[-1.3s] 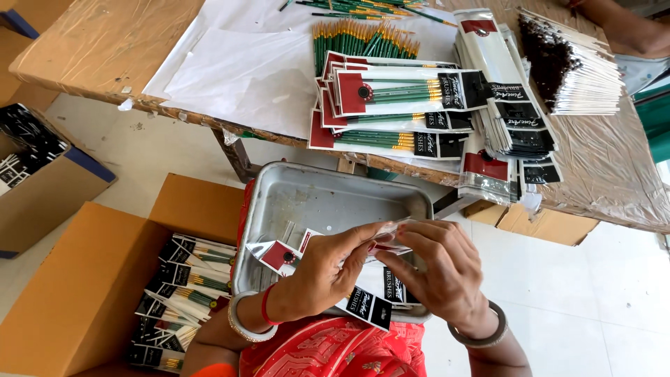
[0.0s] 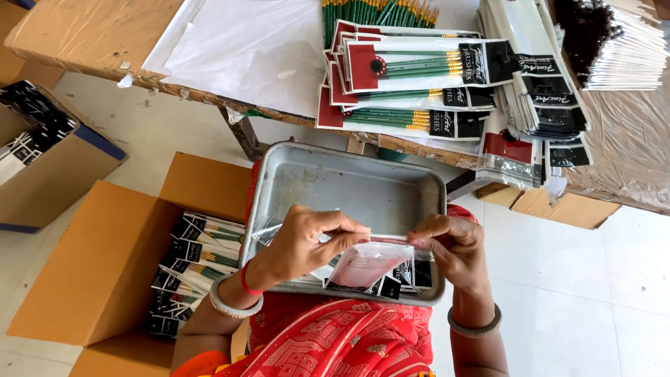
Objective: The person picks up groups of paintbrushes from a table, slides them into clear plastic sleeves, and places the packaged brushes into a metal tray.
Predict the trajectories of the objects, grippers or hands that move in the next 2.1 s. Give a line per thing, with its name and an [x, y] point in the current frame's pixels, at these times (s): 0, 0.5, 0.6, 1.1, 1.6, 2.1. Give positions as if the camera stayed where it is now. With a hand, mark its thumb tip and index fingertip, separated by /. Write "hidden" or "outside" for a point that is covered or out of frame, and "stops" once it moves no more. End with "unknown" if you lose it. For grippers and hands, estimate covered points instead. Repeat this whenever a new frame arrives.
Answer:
sleeved pack of green paintbrushes: [366, 262] [362, 255] [360, 254] [473, 238] [433, 85] [433, 85]
sleeved pack of green paintbrushes: [325, 269] [325, 269] [325, 269] [325, 269] [325, 269] [347, 248]
left hand: [362, 239]/[366, 233] [351, 233]/[352, 227] [353, 231]/[351, 221] [315, 210]/[319, 204] [285, 221]/[302, 207] [283, 221]/[295, 209]
right hand: [418, 238]/[419, 236] [398, 239]/[398, 232] [392, 236]/[400, 231] [431, 228]/[420, 216] [386, 153]/[390, 140] [348, 255]/[350, 229]

